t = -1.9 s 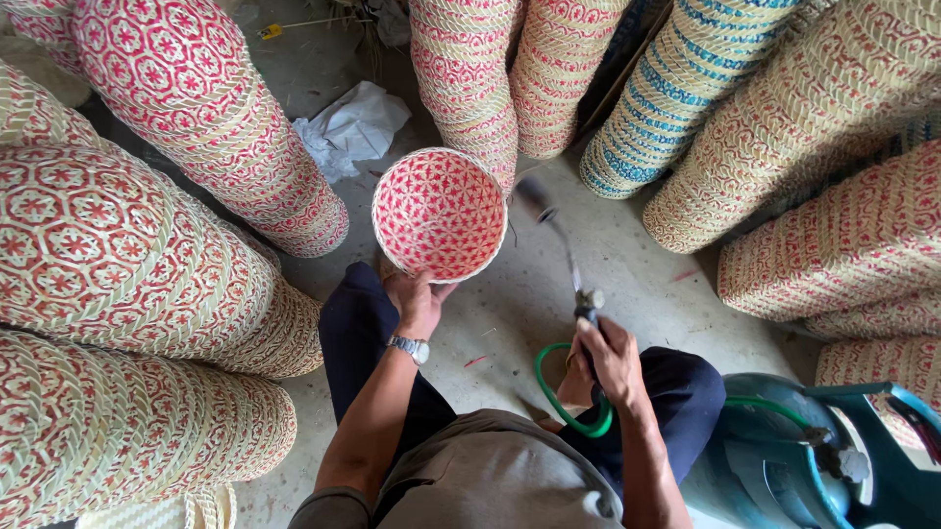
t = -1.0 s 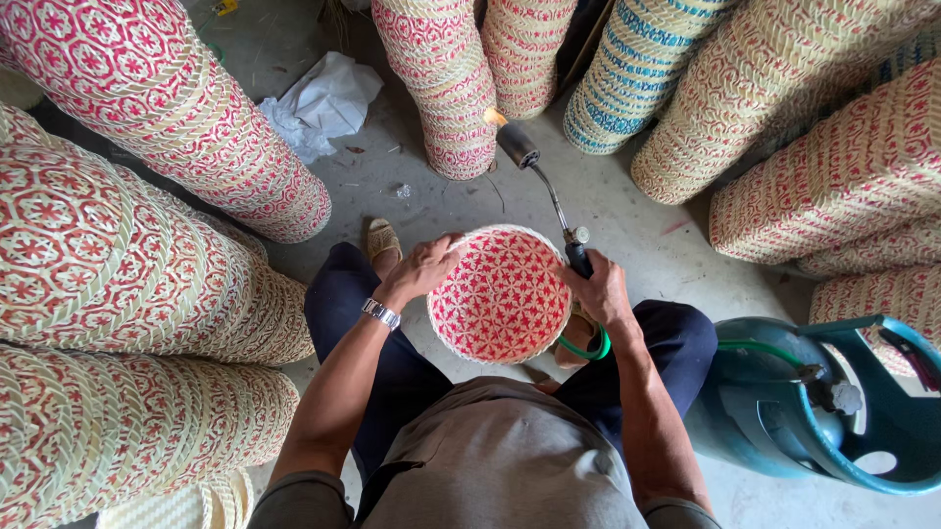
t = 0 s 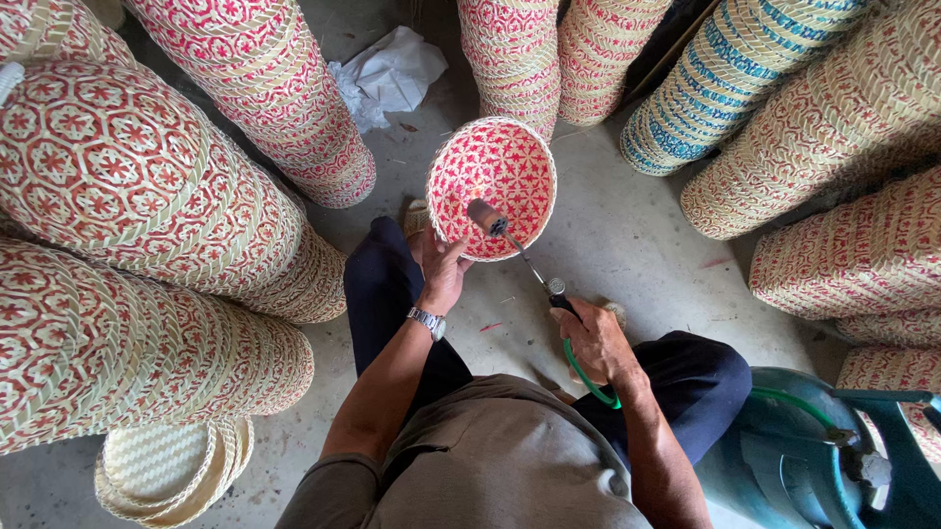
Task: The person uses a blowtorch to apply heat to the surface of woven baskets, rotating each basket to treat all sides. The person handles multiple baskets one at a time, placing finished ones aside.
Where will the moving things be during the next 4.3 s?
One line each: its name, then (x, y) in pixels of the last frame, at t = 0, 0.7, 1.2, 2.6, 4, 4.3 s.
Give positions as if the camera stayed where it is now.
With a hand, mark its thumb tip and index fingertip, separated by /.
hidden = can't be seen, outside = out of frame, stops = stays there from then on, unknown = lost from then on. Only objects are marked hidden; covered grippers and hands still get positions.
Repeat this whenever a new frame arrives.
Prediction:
gas blowtorch: (531, 264) (558, 245) (577, 259) (625, 266) (620, 257) (622, 250)
red patterned woven basket: (491, 188) (484, 182) (472, 177) (492, 173) (477, 198) (460, 174)
left hand: (465, 239)/(440, 213) (459, 236)/(431, 208) (448, 227)/(419, 198) (472, 121)/(471, 104) (428, 171)/(437, 166) (378, 157)/(391, 148)
right hand: (558, 310)/(565, 327) (571, 301)/(579, 317) (592, 314)/(591, 328) (651, 335)/(639, 354) (655, 313)/(647, 340) (658, 317)/(648, 345)

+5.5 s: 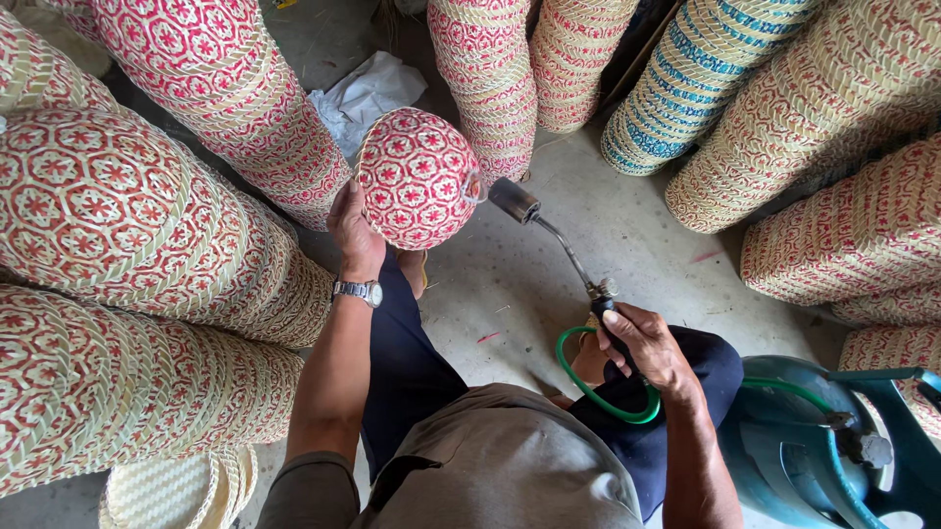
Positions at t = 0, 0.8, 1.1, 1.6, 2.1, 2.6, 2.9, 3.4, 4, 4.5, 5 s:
gas blowtorch: (570, 253) (591, 215) (588, 224) (554, 246) (595, 223) (584, 245) (591, 233) (590, 230) (576, 226) (595, 207) (598, 209)
red patterned woven basket: (418, 178) (428, 179) (426, 169) (414, 160) (443, 180) (422, 171) (391, 111) outside outside outside outside
left hand: (352, 186)/(358, 179) (347, 177)/(370, 164) (347, 176)/(370, 162) (358, 162)/(365, 150) (399, 174)/(411, 174) (353, 171)/(371, 160) (318, 136)/(328, 122) outside (113, 12)/(76, 45) (319, 93)/(249, 54) outside
right hand: (605, 314)/(600, 337) (631, 276)/(626, 303) (628, 288)/(625, 314) (595, 307)/(597, 334) (628, 276)/(627, 305) (629, 304)/(628, 331) (624, 298)/(620, 324) (615, 286)/(608, 289) (594, 278)/(591, 280) (610, 269)/(601, 278) (606, 267)/(599, 271)

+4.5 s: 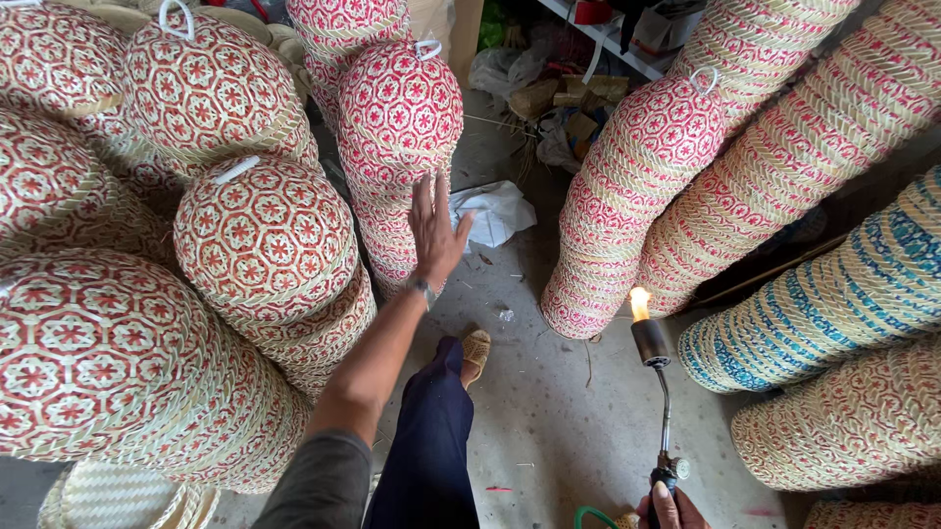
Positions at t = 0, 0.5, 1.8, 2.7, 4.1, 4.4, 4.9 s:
gas blowtorch: (665, 411) (666, 414) (743, 436) (733, 378) (706, 378) (727, 384) (790, 417)
red patterned woven basket: (400, 106) (396, 95) (394, 124) stops
red patterned woven basket: (669, 126) (669, 126) (669, 126) (669, 126) (669, 126) (661, 128) (700, 204)
stack of red woven baskets: (610, 220) (610, 220) (610, 220) (610, 220) (610, 220) (610, 220) (633, 219)
left hand: (472, 216)/(439, 172) (431, 111)/(364, 52) outside (484, 461)/(466, 467) (648, 120)/(632, 79) (664, 111)/(656, 77) (717, 253)/(714, 229)
right hand: (661, 483)/(647, 486) (657, 479)/(645, 477) (697, 509)/(691, 507) (706, 431)/(698, 434) (665, 421)/(663, 432) (680, 424)/(676, 434) (730, 449)/(725, 460)

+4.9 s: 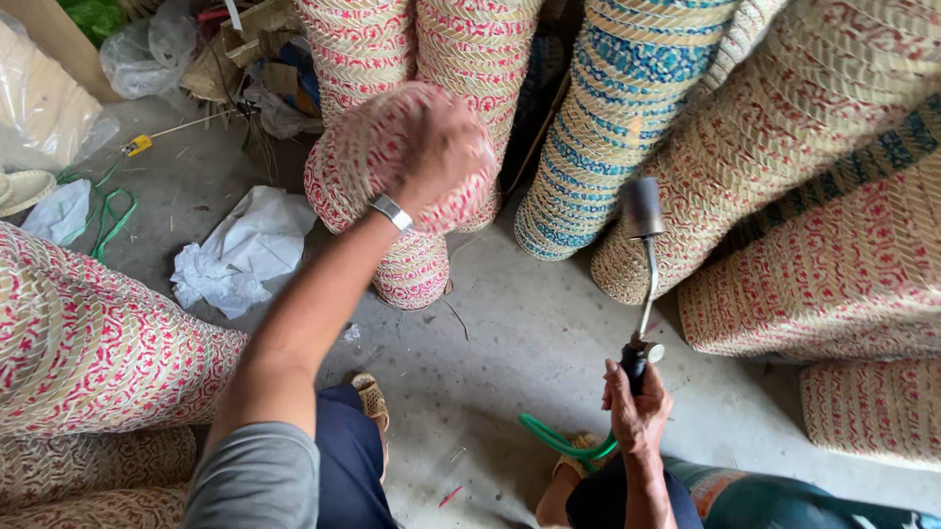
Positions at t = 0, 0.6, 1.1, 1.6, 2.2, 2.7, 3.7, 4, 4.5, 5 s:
gas blowtorch: (648, 294) (797, 420) (738, 455) (552, 401) (693, 443) (606, 390) (655, 401) (585, 392) (539, 434) (501, 430)
red patterned woven basket: (419, 147) (613, 263) (479, 304) (440, 428) (401, 382) (410, 411) (378, 387) (380, 383) (359, 358) (371, 387)
stack of red woven baskets: (375, 198) outside stops
left hand: (494, 167)/(474, 141) (617, 183)/(608, 190) (389, 246)/(403, 253) (379, 395)/(401, 395) (350, 376)/(367, 370) (344, 363)/(365, 379) (320, 358)/(336, 365) (324, 348)/(346, 343) (305, 333)/(330, 324) (311, 335)/(339, 331)
right hand: (612, 364)/(614, 374) (717, 484)/(722, 478) outside/(679, 526) (508, 481)/(513, 465) (608, 490)/(615, 491) (568, 453)/(585, 461) (592, 476)/(605, 476) (563, 475)/(578, 469) (558, 524)/(566, 528) (520, 507)/(535, 507)

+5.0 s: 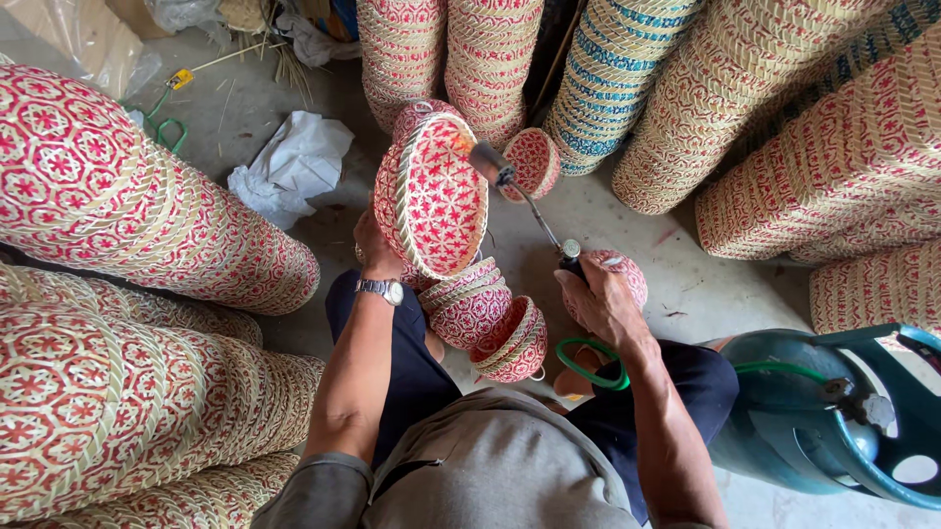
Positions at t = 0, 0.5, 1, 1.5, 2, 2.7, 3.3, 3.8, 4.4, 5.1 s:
gas blowtorch: (540, 219) (573, 236) (571, 245) (637, 234) (552, 248) (563, 228) (571, 218) (547, 242) (567, 241) (513, 249)
red patterned woven basket: (434, 195) (417, 181) (378, 151) (316, 132) (371, 140) (408, 182) (418, 196) (404, 174) (423, 170) (456, 197)
left hand: (369, 198)/(391, 197) (380, 201)/(386, 189) (327, 165)/(345, 153) (292, 173)/(311, 156) (319, 180)/(335, 158) (338, 167)/(352, 178) (348, 166)/(357, 191) (342, 179)/(357, 195) (361, 186)/(369, 183) (402, 199)/(416, 193)
right hand: (559, 273)/(570, 281) (594, 302)/(600, 327) (595, 310)/(601, 333) (642, 298)/(636, 318) (588, 316)/(597, 339) (600, 284)/(606, 310) (617, 278)/(625, 307) (601, 304)/(616, 327) (607, 292)/(618, 319) (561, 303)/(570, 309)

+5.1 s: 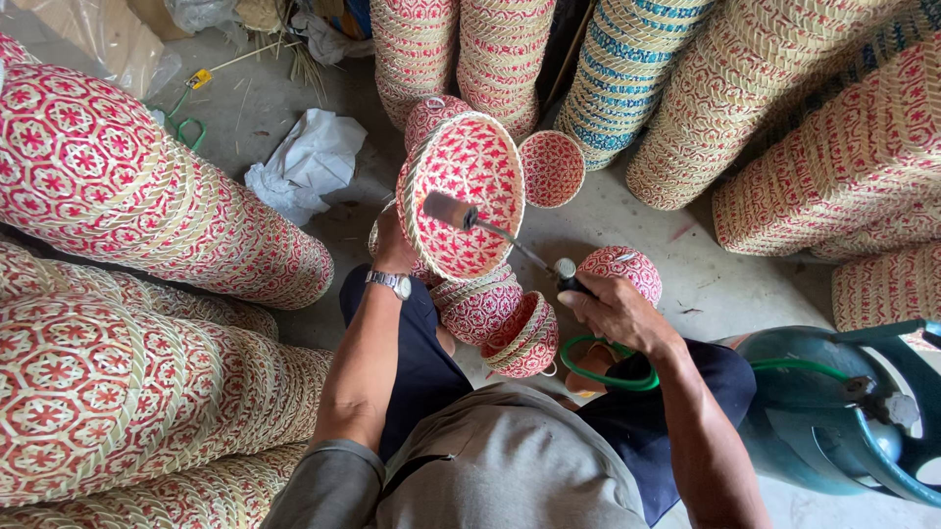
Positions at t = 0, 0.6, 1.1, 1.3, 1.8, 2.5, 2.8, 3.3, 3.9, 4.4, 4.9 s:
gas blowtorch: (518, 245) (528, 215) (560, 214) (597, 193) (619, 181) (581, 242) (593, 229) (559, 246) (583, 228) (591, 219) (547, 234)
red patterned woven basket: (462, 195) (473, 212) (480, 217) (495, 248) (532, 250) (442, 186) (428, 188) (413, 163) (425, 174) (430, 170) (444, 165)
left hand: (408, 197)/(422, 191) (424, 217)/(438, 210) (433, 235)/(453, 228) (454, 248)/(475, 244) (457, 251)/(441, 223) (405, 205)/(404, 211) (355, 199)/(372, 185) (352, 190)/(375, 167) (362, 178)/(375, 171) (375, 191)/(392, 190) (402, 184)/(415, 173)
right hand: (565, 300)/(575, 306) (569, 283)/(580, 269) (588, 281)/(597, 297) (592, 261)/(608, 269) (597, 249)/(618, 258) (630, 296)/(638, 327) (633, 285)/(642, 314) (604, 304)/(615, 330) (627, 284)/(640, 312) (625, 274)/(637, 300) (597, 289)/(613, 308)

